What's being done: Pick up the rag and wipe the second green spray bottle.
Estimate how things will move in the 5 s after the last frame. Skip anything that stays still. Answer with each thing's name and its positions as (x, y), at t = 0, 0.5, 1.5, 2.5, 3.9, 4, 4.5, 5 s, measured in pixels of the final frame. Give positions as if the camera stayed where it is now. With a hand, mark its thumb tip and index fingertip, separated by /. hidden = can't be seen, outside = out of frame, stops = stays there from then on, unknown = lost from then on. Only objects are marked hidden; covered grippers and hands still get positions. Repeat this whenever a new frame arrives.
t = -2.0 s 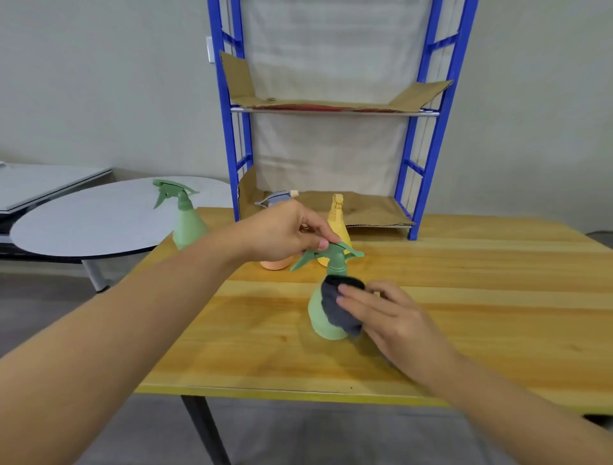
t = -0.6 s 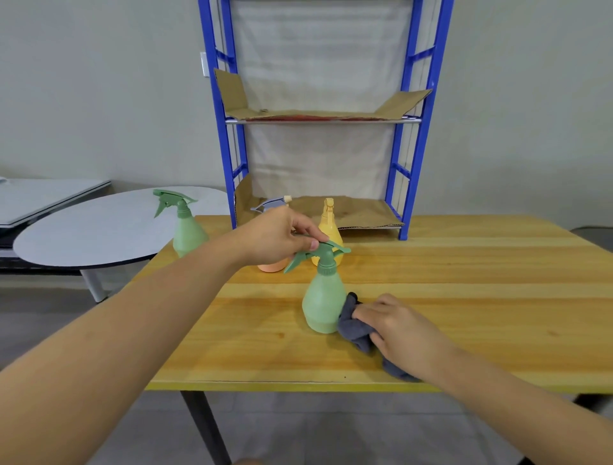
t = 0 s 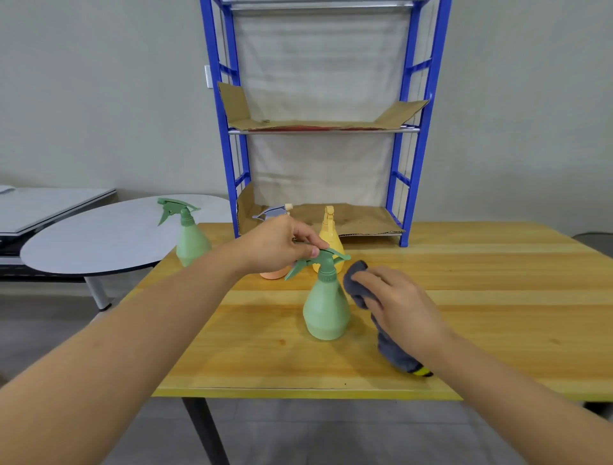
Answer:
green spray bottle: (326, 301) (325, 299) (325, 300) (315, 286) (317, 305) (319, 304) (323, 303) (324, 304)
dark gray rag: (381, 326) (369, 333) (373, 343) (310, 296) (325, 285) (328, 281) (364, 282) (378, 281)
left hand: (319, 249)/(329, 248) (319, 249)/(329, 247) (320, 249)/(328, 247) (312, 245)/(325, 248) (308, 247)/(326, 248) (309, 245)/(328, 247) (318, 263)/(320, 231) (317, 264)/(311, 262)
right hand: (370, 301)/(356, 283) (355, 303)/(354, 288) (361, 336)/(353, 328) (311, 309)/(306, 299) (336, 295)/(327, 280) (339, 295)/(331, 279) (347, 258)/(349, 225) (348, 255)/(340, 249)

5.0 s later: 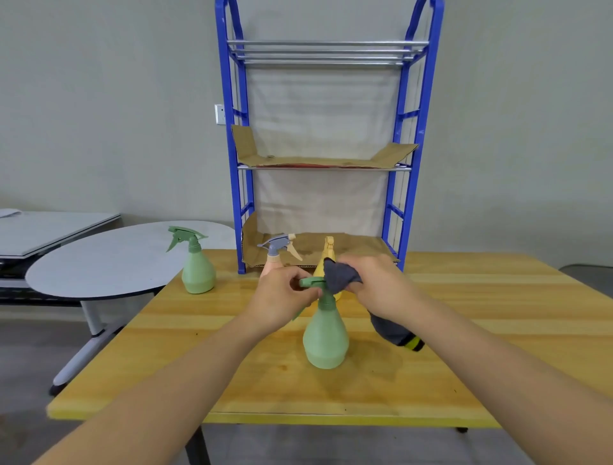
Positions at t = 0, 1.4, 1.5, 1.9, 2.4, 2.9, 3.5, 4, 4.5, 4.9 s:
green spray bottle: (326, 330) (309, 342) (316, 323) (319, 317) (318, 322) (315, 331) (317, 324) stops
dark gray rag: (375, 309) (311, 339) (308, 363) (342, 347) (334, 365) (321, 313) (346, 341) (347, 354) (349, 360) (349, 363)
left hand: (319, 292)/(314, 290) (323, 283)/(322, 276) (320, 278)/(322, 270) (332, 282)/(331, 277) stops
right hand: (348, 283)/(341, 278) (324, 360)/(301, 333) (324, 372)/(296, 349) (324, 357)/(302, 347) (309, 370)/(295, 359) (338, 317)/(327, 304) (362, 349)/(346, 336) (352, 373)/(345, 340) (353, 380)/(346, 344) (344, 380)/(330, 348)

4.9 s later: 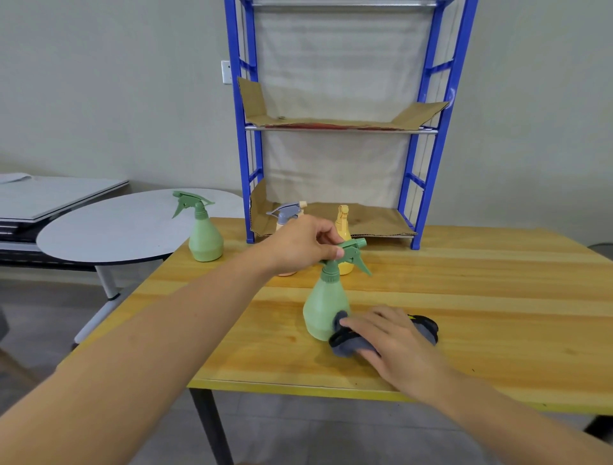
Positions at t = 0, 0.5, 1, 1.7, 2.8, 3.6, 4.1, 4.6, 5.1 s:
green spray bottle: (327, 298) (326, 294) (327, 300) (331, 305) (329, 305) (338, 303) (342, 295) (321, 253) (314, 251)
dark gray rag: (362, 337) (317, 324) (357, 286) (351, 290) (410, 299) (393, 279) (392, 343) (374, 315) (362, 317)
left hand: (343, 251)/(342, 249) (344, 252)/(343, 248) (337, 248)/(339, 253) (341, 247)/(336, 256) (333, 235)/(335, 245) (344, 318)/(331, 277) (355, 294)/(338, 279) (343, 252)/(324, 239) (314, 243)/(306, 232)
right hand: (356, 355)/(342, 322) (340, 327)/(319, 309) (369, 299)/(363, 272) (354, 287)/(353, 263) (396, 261)/(387, 242) (378, 245)/(357, 229) (382, 315)/(377, 286) (369, 300)/(369, 273) (359, 293)/(356, 266)

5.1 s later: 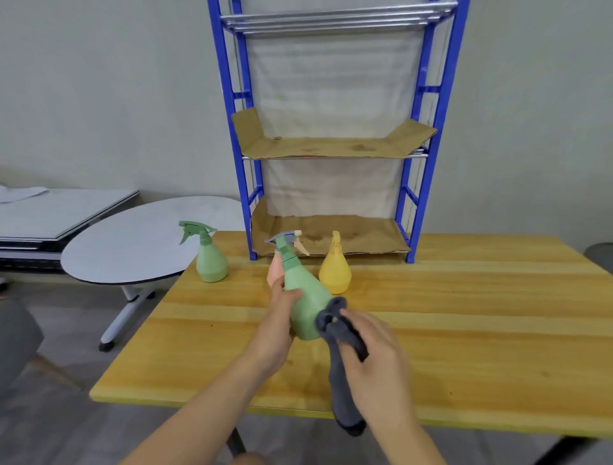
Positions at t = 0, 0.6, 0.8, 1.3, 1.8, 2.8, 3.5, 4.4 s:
green spray bottle: (304, 292) (281, 294) (282, 294) (278, 290) (276, 290) (285, 284) (282, 290) (240, 284)
dark gray rag: (342, 362) (328, 357) (323, 357) (304, 355) (302, 348) (322, 353) (303, 337) (301, 343)
left hand: (303, 289)/(298, 271) (301, 294)/(286, 283) (287, 298)/(288, 277) (296, 296)/(289, 281) (291, 293)/(283, 282) (292, 292)/(287, 280) (269, 273)/(291, 283) (255, 290)/(240, 273)
right hand: (341, 338)/(338, 315) (322, 330)/(319, 315) (317, 333)/(311, 321) (299, 344)/(294, 320) (303, 343)/(296, 323) (320, 327)/(317, 310) (311, 336)/(303, 312) (296, 320)/(291, 304)

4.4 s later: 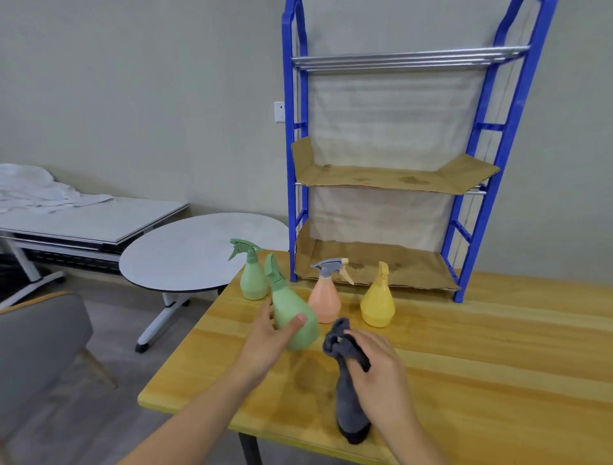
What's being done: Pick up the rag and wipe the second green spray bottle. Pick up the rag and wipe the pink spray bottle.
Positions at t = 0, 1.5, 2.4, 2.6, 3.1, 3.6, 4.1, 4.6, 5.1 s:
green spray bottle: (290, 309) (291, 281) stops
dark gray rag: (349, 379) (412, 375) (353, 376) (389, 405) (353, 376) (391, 419) (354, 386) (363, 368) (371, 375)
pink spray bottle: (325, 296) (335, 304) (357, 375) (352, 365) (346, 367) (347, 366) (347, 360) (350, 364) (355, 360)
left hand: (303, 316)/(289, 296) (340, 278)/(341, 285) (368, 320)/(368, 331) (368, 320)/(363, 334) (375, 322)/(359, 337) (375, 324)/(356, 340) (369, 320)/(359, 331) (367, 318)/(361, 332) (359, 315)/(366, 319)
right hand: (343, 353)/(339, 336) (412, 366)/(411, 338) (358, 393)/(345, 376) (357, 418)/(348, 406) (354, 390)/(344, 365) (356, 423)/(350, 403) (364, 396)/(350, 382) (378, 392)/(366, 364) (380, 392)/(368, 369)

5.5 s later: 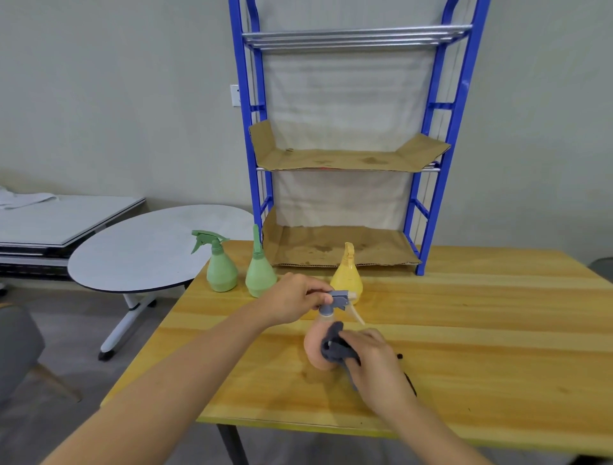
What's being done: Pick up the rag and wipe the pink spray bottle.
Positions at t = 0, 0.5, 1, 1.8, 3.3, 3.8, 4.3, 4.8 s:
dark gray rag: (340, 349) (356, 381) (324, 353) (348, 351) (385, 328) (360, 347) (365, 341) (383, 348)
pink spray bottle: (323, 337) (324, 337) (322, 338) (324, 347) (332, 353) (335, 352) (334, 348) (335, 325)
left hand: (330, 296)/(336, 298) (332, 298)/(336, 298) (334, 296)/(333, 310) (334, 292)/(321, 324) (321, 317)/(330, 307) (339, 362)/(337, 331) (341, 363)/(329, 325) (351, 348)/(322, 315)
right hand: (349, 354)/(338, 349) (323, 391)/(312, 386) (334, 365)/(320, 351) (346, 332)/(343, 312) (378, 296)/(368, 290) (346, 317)/(335, 316) (359, 299)/(346, 294) (380, 318)/(374, 304)

